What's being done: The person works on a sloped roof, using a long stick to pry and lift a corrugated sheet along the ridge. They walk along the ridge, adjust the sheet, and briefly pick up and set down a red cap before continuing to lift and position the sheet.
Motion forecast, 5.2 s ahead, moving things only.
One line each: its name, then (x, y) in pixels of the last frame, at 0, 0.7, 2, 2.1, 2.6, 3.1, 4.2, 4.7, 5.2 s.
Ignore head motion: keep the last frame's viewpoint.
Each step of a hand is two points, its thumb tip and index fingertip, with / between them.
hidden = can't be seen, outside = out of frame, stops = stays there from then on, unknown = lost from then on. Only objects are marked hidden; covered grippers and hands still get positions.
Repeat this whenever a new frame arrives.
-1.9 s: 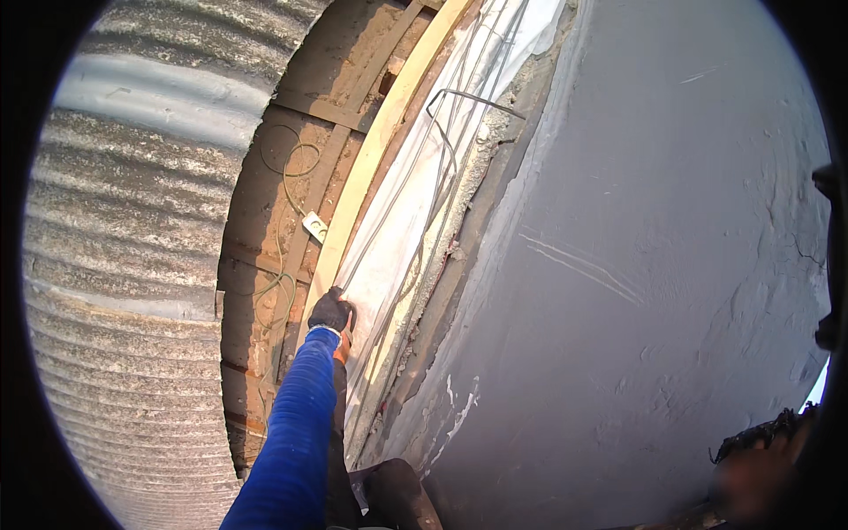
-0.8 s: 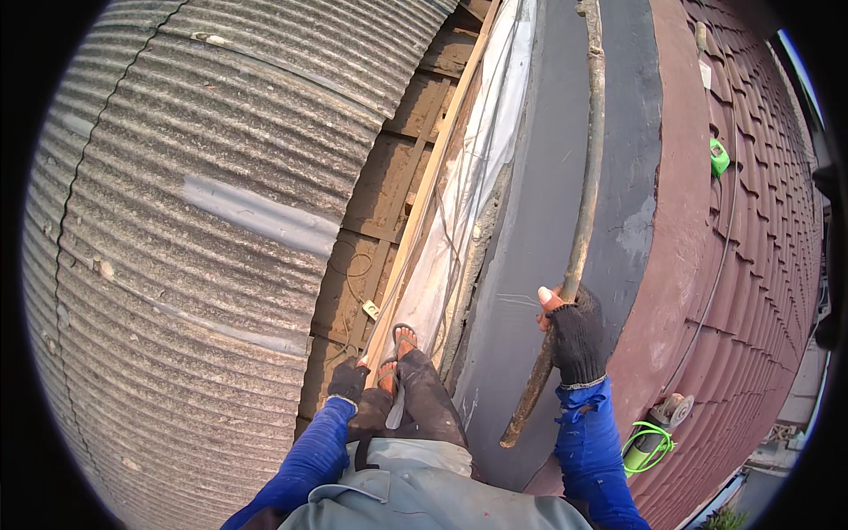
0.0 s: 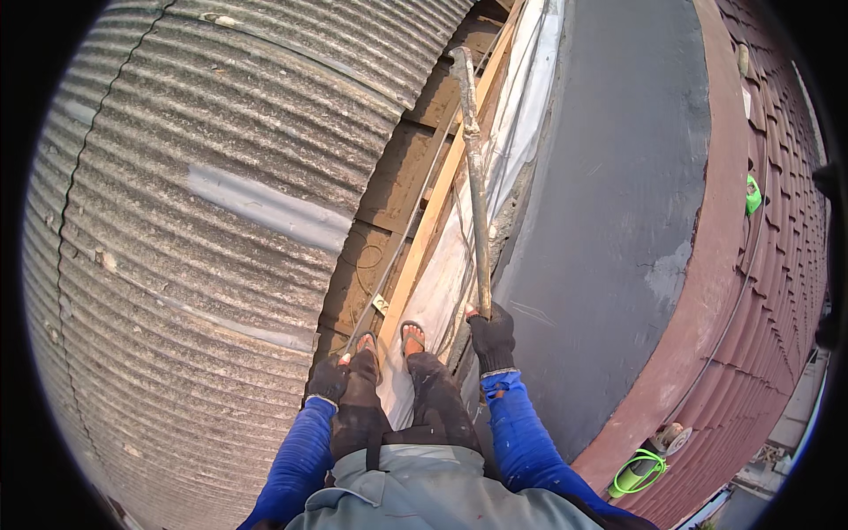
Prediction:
long wooden stick: (478, 212) (413, 257) (410, 247) (408, 248) (403, 252) (401, 254) (396, 279) stops
long grey cable: (391, 265) (357, 256) (337, 259) (337, 259) (334, 255) (334, 257) (335, 272) stops
left hand: (347, 360)/(340, 362) (318, 345)/(311, 358) (305, 342)/(295, 359) (305, 342)/(296, 360) (304, 342)/(297, 361) (306, 341)/(300, 356) (312, 340)/(307, 350) (310, 337)/(308, 349) (315, 332)/(312, 347)
right hand: (466, 308)/(473, 314) (425, 324)/(429, 325) (437, 290)/(443, 283) (436, 293)/(443, 287) (432, 302)/(438, 299) (423, 309)/(430, 304) (422, 329)/(427, 328) (421, 330)/(429, 323) (418, 336)/(425, 332)

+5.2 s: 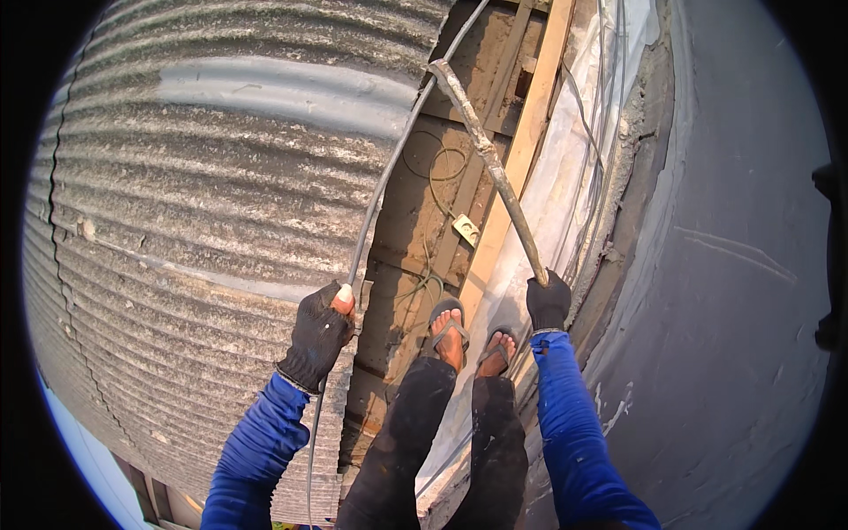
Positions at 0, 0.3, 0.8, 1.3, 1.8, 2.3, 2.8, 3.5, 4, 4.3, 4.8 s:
long wooden stick: (501, 179) (509, 170) (497, 188) (492, 191) (480, 217) (484, 223) (492, 219) (468, 262) (463, 267) (463, 269) (461, 276)
long grey cable: (387, 172) (394, 176) (388, 177) (387, 179) (385, 179) (391, 189) (383, 219) (367, 246) (362, 272) (365, 271) (370, 264)
left hand: (347, 289)/(346, 317) (353, 291)/(352, 319) (348, 296)/(349, 326) (347, 297)/(348, 327) (349, 297)/(348, 325) (356, 295)/(356, 324) (348, 351)/(352, 370) (327, 384)/(329, 403) (327, 390)/(332, 408) (328, 402)/(332, 415) (331, 390)/(338, 406)
right hand: (531, 280)/(541, 273) (552, 272)/(560, 264) (544, 278)/(551, 271) (541, 286)/(551, 275) (533, 297)/(543, 285) (525, 311)/(535, 304) (537, 313)/(546, 304) (526, 329)/(535, 316) (512, 332)/(523, 319) (509, 341)/(518, 330) (497, 347)/(502, 345)

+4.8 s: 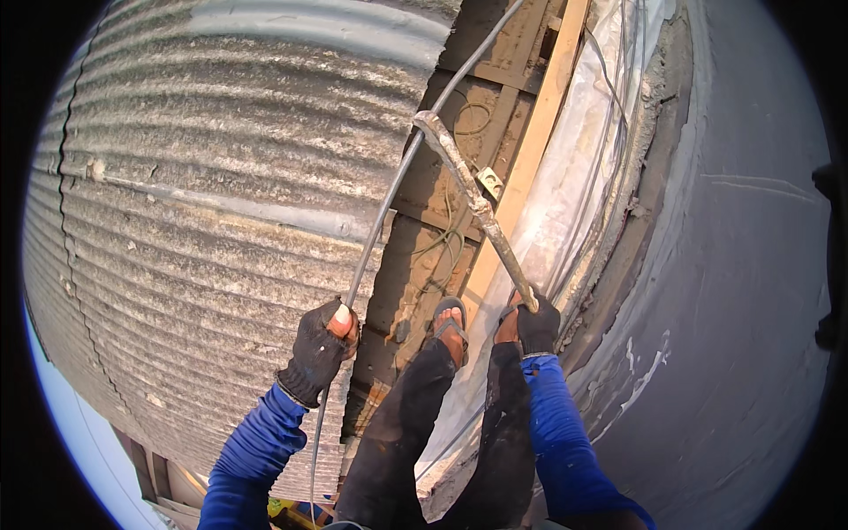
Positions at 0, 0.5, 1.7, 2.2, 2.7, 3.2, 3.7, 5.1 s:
long wooden stick: (486, 219) (515, 190) (626, 258) (622, 295) (619, 305) (614, 310) (639, 301) (794, 344)
long grey cable: (398, 179) (426, 115) (527, 170) (611, 206) (626, 207) (631, 217) (649, 146) (649, 146)
long grey cable: hidden hidden (610, 242) (610, 242) (610, 242) (610, 242) (613, 245) (796, 240)
left hand: (343, 309)/(349, 336) (339, 307)/(349, 331) (462, 306)/(446, 286) (485, 300)/(474, 285) (493, 296)/(484, 287) (513, 295)/(508, 288) (579, 313)/(574, 308) (624, 368)/(611, 366)
right hand: (523, 296)/(527, 296) (550, 277)/(558, 271) (608, 386)/(609, 397) (595, 394)/(596, 403) (594, 398)/(599, 394) (592, 397)/(596, 399) (602, 397)/(607, 405) (673, 510)/(660, 520)

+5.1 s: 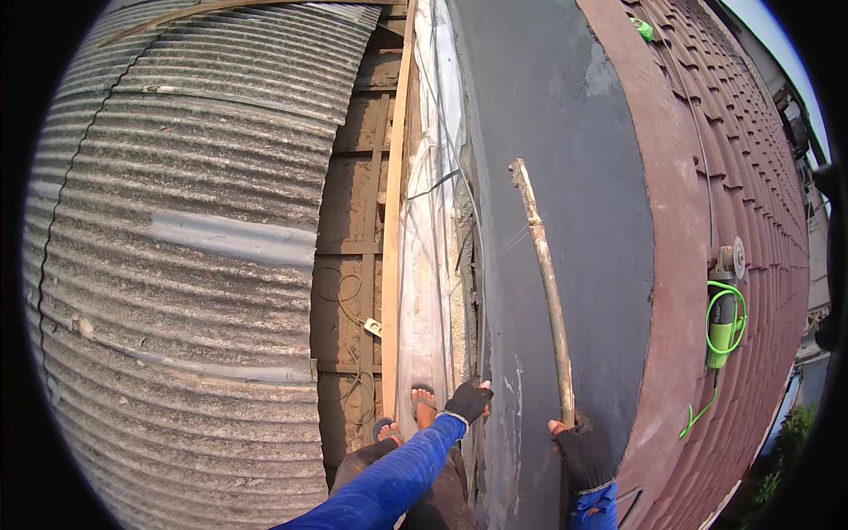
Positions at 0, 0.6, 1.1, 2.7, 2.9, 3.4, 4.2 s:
long wooden stick: (551, 298) (547, 314) (539, 322) (472, 243) (476, 216) (500, 227) (484, 257)
long grey cable: (482, 265) (470, 295) (449, 299) (407, 293) (407, 294) (400, 295) (375, 292)
left hand: (490, 388)/(485, 392) (471, 386)/(468, 386) (447, 385)/(444, 383) (432, 370)/(429, 363) (434, 376)/(428, 371) (429, 374)/(423, 365) (413, 370)/(408, 371)
right hand: (555, 425)/(560, 439) (549, 423)/(555, 431) (544, 427)/(549, 435) (548, 259)/(535, 230) (554, 206)/(530, 190) (563, 232)/(544, 205) (523, 271)/(524, 252)

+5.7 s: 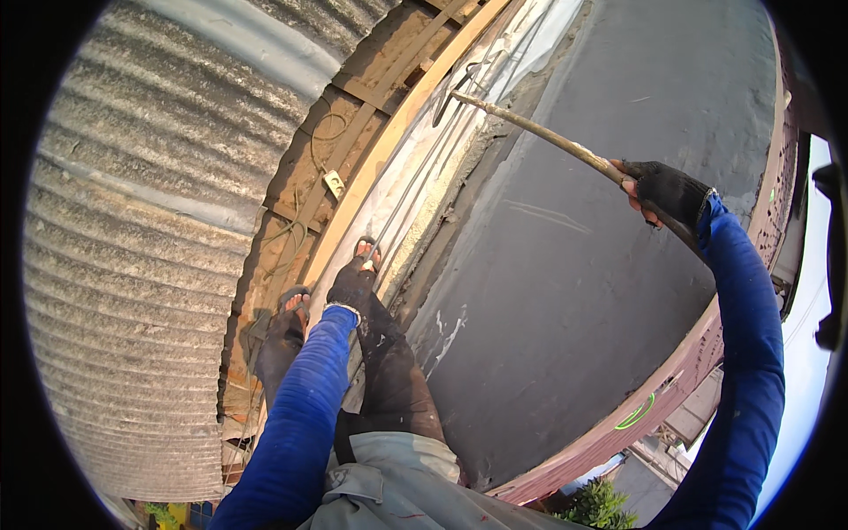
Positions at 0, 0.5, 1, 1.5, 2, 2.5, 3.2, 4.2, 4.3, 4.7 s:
long wooden stick: (576, 150) (573, 135) (566, 127) (553, 139) (529, 138) (546, 122) (507, 156) (485, 244) (484, 250) (482, 261)
long grey cable: (408, 188) (404, 190) (398, 190) (397, 185) (391, 187) (402, 196) (395, 189) (393, 218) stops
bent black wire: (454, 87) (450, 91) (443, 90) (441, 92) (430, 96) (429, 95) (433, 95) (398, 108) stops
left hand: (372, 279)/(366, 267) (370, 270)/(362, 260) (364, 267)/(356, 260) (365, 267)/(360, 262) (361, 269)/(358, 262) (372, 271)/(366, 256) (367, 268)/(361, 252) (361, 290)/(355, 284) stops
right hand: (626, 187)/(615, 167) (640, 167)/(627, 152) (633, 156)/(621, 143) (612, 174)/(603, 157) (596, 179)/(590, 160) (619, 149)/(608, 132) (559, 207)/(557, 183) (560, 304)/(558, 270) (555, 312)/(555, 278) (550, 330)/(545, 289)

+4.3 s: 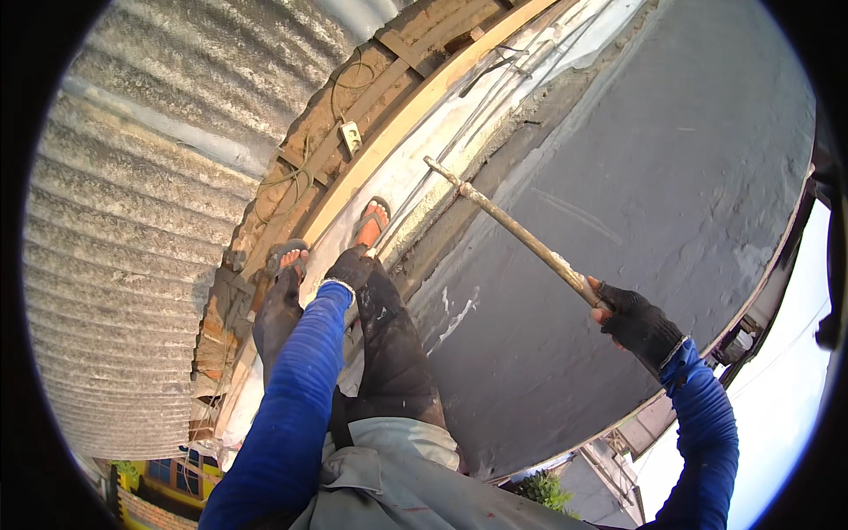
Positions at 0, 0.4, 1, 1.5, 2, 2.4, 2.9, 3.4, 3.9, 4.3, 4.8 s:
long wooden stick: (530, 240) (524, 250) (505, 278) (483, 288) (481, 285) (504, 264) (545, 260) (523, 319) (685, 374) (713, 383) (741, 307)
long grey cable: (420, 185) (419, 185) (405, 180) (393, 188) (398, 183) (413, 180) (428, 180) (457, 160) (457, 160) hidden hidden
left hand: (373, 256)/(365, 250) (371, 256)/(366, 253) (360, 251)/(354, 247) (357, 254)/(352, 250) (357, 254)/(349, 250) (367, 254)/(361, 251) (379, 269)/(370, 261) (323, 256)/(312, 244) (210, 242)/(210, 233) (267, 202)/(268, 187) (250, 289)/(248, 285)
right hand: (593, 316)/(593, 282) (581, 331)/(581, 291) (541, 352)/(542, 314) (507, 357)/(512, 322) (504, 354)/(511, 321) (541, 344)/(543, 307) (537, 353)/(552, 322) (517, 407)/(528, 369) (608, 464)/(635, 414) (675, 410)/(682, 394) (728, 316)/(726, 314)

